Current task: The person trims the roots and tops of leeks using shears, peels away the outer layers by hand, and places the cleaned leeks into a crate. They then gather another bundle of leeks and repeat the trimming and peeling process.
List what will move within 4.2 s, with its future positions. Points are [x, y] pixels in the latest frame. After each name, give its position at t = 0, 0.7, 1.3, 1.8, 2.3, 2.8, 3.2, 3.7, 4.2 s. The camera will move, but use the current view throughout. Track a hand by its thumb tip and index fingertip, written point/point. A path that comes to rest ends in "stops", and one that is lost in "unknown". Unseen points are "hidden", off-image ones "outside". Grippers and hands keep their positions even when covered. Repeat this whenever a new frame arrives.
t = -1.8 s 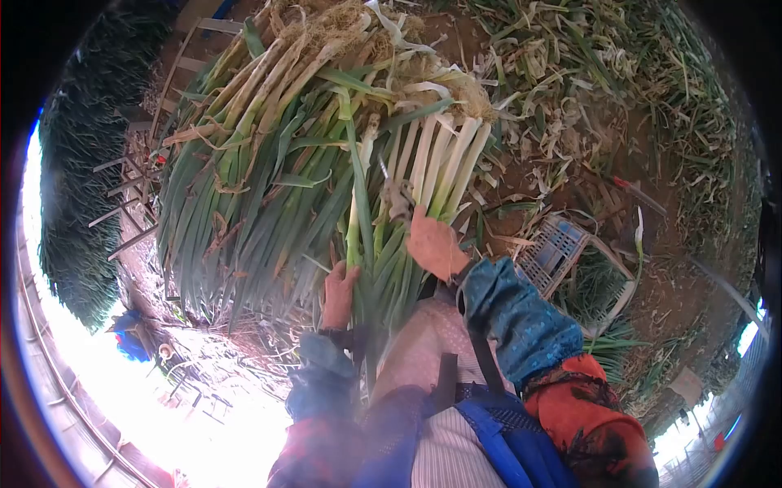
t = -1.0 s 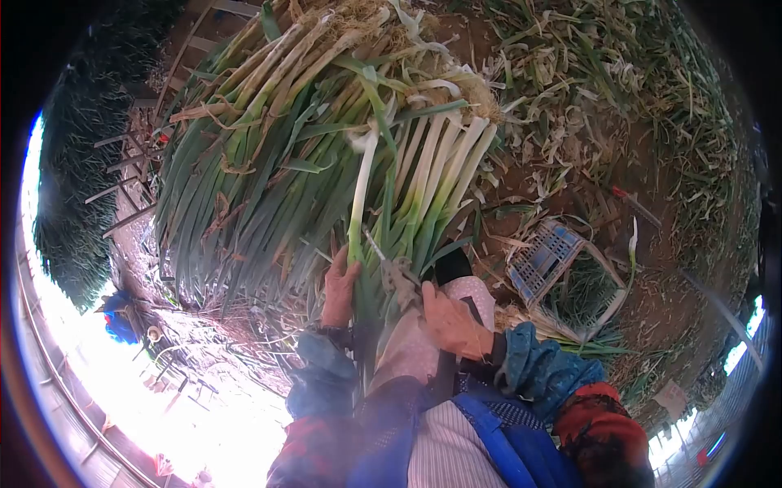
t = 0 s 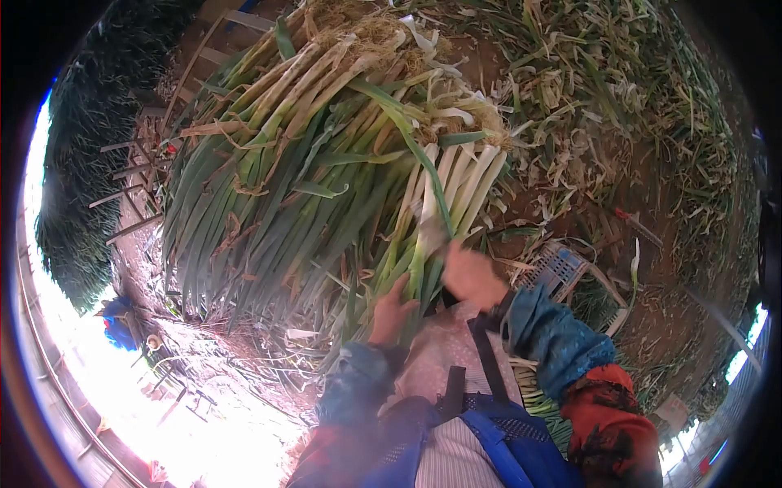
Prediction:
metal hand tool with thin nozzle: [431, 232] [434, 192] [437, 250] [430, 282] [427, 253] [441, 260] [429, 246] [427, 271] [418, 247]
leek with loose leaf: [417, 262] [427, 242] hidden hidden hidden hidden hidden hidden hidden
leek: hidden [343, 164] [411, 233] [413, 220] [415, 215] stops
leek: hidden hidden [371, 219] [370, 217] [372, 215] [369, 211] [396, 205] [392, 231] [391, 233]
left hand: [414, 305]/[404, 279] [303, 216]/[281, 197] [402, 331]/[387, 296] [395, 233]/[394, 229] [396, 227]/[401, 227] [384, 230]/[383, 224] [400, 220]/[388, 222] [397, 251]/[392, 258] [395, 255]/[395, 261]
right hand: [454, 263]/[461, 250] [441, 231]/[453, 209] [453, 290]/[463, 274] [445, 321]/[457, 288] [442, 301]/[453, 269] [454, 301]/[465, 274] [449, 288]/[458, 270] [452, 307]/[459, 291] [442, 285]/[449, 264]

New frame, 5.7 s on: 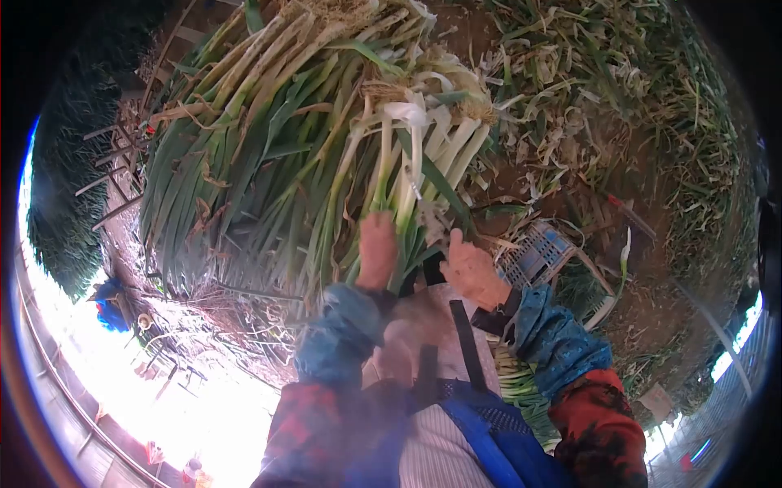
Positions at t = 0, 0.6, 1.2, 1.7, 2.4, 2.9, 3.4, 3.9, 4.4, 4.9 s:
metal hand tool with thin nozzle: [430, 222] [397, 237] [385, 216] [396, 224] [364, 276] [361, 230] [367, 187] [392, 220] [362, 245] [359, 232]
leek: [381, 195] [365, 195] [343, 218] [357, 216] [334, 231] [334, 231] hidden hidden hidden hidden
slender leek: [338, 183] [338, 183] [338, 183] [338, 183] [329, 203] [342, 226] [347, 236] [376, 201] hidden hidden
thin leek: hidden hidden hidden hidden hidden hidden hidden [314, 154] [330, 191] [341, 223]
left hand: [399, 229]/[388, 215] [370, 214]/[356, 202] [361, 254]/[353, 247] [377, 244]/[376, 233] [327, 226]/[318, 217] [345, 261]/[344, 255] [350, 270]/[349, 260] [307, 171]/[306, 161] [333, 209]/[328, 206] [345, 247]/[342, 242]
right hand: [445, 264]/[457, 238] [414, 290]/[426, 250] [403, 256]/[417, 234] [418, 264]/[428, 248] [388, 318]/[395, 279] [383, 269]/[393, 241] [383, 228]/[393, 212] [406, 266]/[417, 231] [381, 290]/[392, 265] [383, 265]/[389, 249]

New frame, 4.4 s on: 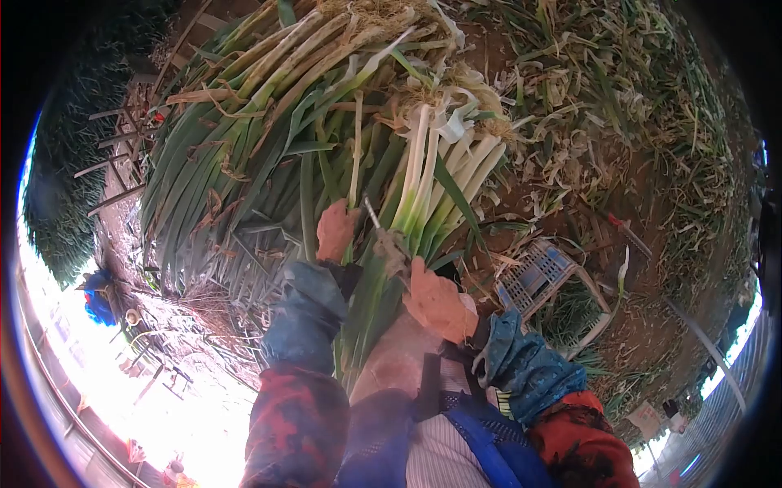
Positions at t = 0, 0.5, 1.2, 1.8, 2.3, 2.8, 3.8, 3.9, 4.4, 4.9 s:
metal hand tool with thin nozzle: [390, 250] [386, 238] [443, 211] [447, 213] [378, 239] [378, 246] [397, 233] [400, 250] [428, 238] [442, 186]
thin leek: [353, 195] [362, 229] [412, 219] hidden hidden hidden hidden hidden hidden hidden
thick leek: hidden hidden [238, 114] [238, 114] [260, 151] [313, 179] [371, 232] [368, 231] [403, 219] [424, 235]
left hand: [356, 213]/[349, 210] [365, 252]/[361, 248] [407, 245]/[402, 236] [234, 168]/[201, 147] [300, 227]/[295, 209] [320, 208]/[300, 191] [372, 260]/[359, 254] [373, 268]/[360, 261] [392, 265]/[382, 255] [409, 279]/[398, 273]
right hand: [407, 296]/[418, 272] [409, 271]/[415, 256] [448, 254]/[467, 234] [454, 257]/[472, 237] [393, 287]/[406, 251] [397, 296]/[408, 260] [420, 274]/[428, 257] [425, 290]/[432, 270] [446, 284]/[456, 269] [449, 226]/[464, 210]

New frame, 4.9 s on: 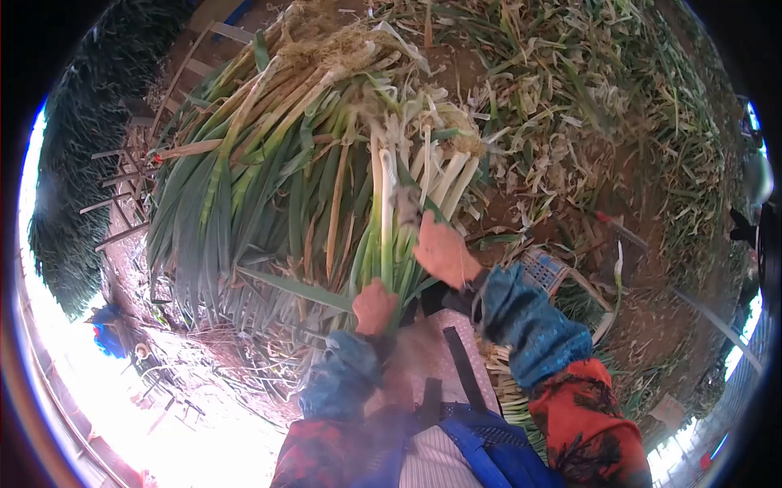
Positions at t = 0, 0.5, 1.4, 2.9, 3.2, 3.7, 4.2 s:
metal hand tool with thin nozzle: [408, 205] [421, 213] [378, 270] [358, 275] [355, 202] [371, 243] [371, 217]
large leek with dry skin: [225, 152] [225, 152] [289, 205] [321, 240] [328, 260] [344, 275] [350, 277]
left hand: [391, 296]/[381, 291] [261, 213]/[235, 205] [316, 232]/[301, 217] [338, 272]/[330, 263] [344, 295]/[336, 287] [356, 308]/[345, 296] [359, 312]/[347, 303]
right hand: [419, 242]/[432, 225] [428, 251]/[439, 233] [396, 316]/[404, 289] [381, 312]/[390, 284] [370, 241]/[381, 223] [387, 279]/[397, 260] [387, 242]/[396, 223]

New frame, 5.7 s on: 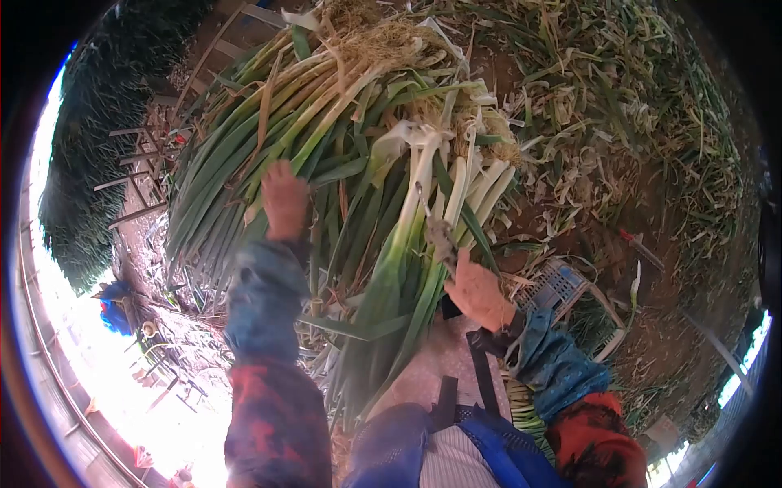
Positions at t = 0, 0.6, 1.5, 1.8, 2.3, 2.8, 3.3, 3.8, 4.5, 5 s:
metal hand tool with thin nozzle: [440, 238] [394, 285] [422, 273] [426, 257] [410, 230] [426, 242] [433, 251] [412, 273] [396, 244] [386, 222]
leek with bushy roots: [305, 149] [365, 208] [393, 211] [380, 231] [375, 255] [393, 261] [405, 241] hidden hidden hidden
leek with bushy roots: hidden [289, 173] [289, 173] [289, 173] [289, 173] [289, 173] [293, 168] [339, 208] [358, 243] [369, 271]
left hand: [299, 182]/[297, 173] [358, 242]/[365, 244] [393, 230]/[383, 225] [389, 250]/[379, 247] [383, 275]/[379, 273] [397, 289]/[391, 282] [286, 184]/[283, 175] [332, 226]/[323, 213] [359, 278]/[348, 266] [372, 302]/[365, 289]
right hand: [447, 280]/[462, 262] [413, 330]/[423, 293] [436, 318]/[450, 282] [439, 301]/[452, 271] [427, 263]/[440, 239] [443, 284]/[457, 264] [442, 294]/[456, 272] [425, 323]/[439, 283] [413, 281]/[424, 263] [406, 256]/[415, 239]

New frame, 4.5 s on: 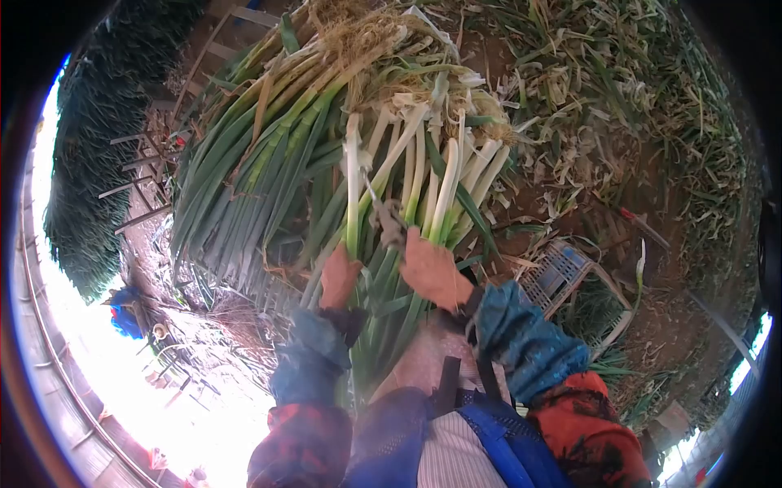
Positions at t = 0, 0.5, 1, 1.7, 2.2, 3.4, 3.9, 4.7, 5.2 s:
metal hand tool with thin nozzle: [387, 223] [378, 204] [387, 193] [536, 314] [571, 316] hidden hidden hidden hidden
leek with bushy roots: [352, 226] [364, 252] [363, 249] hidden hidden hidden hidden hidden hidden
bundle of peeled leeks: [415, 217] [415, 217] [415, 217] [431, 235] [448, 234] [461, 211] [448, 210] [482, 194] [458, 200]
left hand: [356, 261]/[346, 250] [370, 284]/[363, 272] [370, 282]/[363, 269] [364, 220]/[356, 204] [370, 242]/[357, 233] [422, 231]/[398, 211] [402, 224]/[391, 217] [424, 227]/[403, 202] [445, 223]/[419, 207]
right hand: [406, 259]/[416, 242] [399, 236]/[408, 219] [401, 226]/[411, 212] [516, 333]/[530, 327] [547, 328]/[549, 332] [465, 228]/[460, 219] [597, 86]/[588, 78] [474, 220]/[462, 221] [464, 236]/[465, 230]

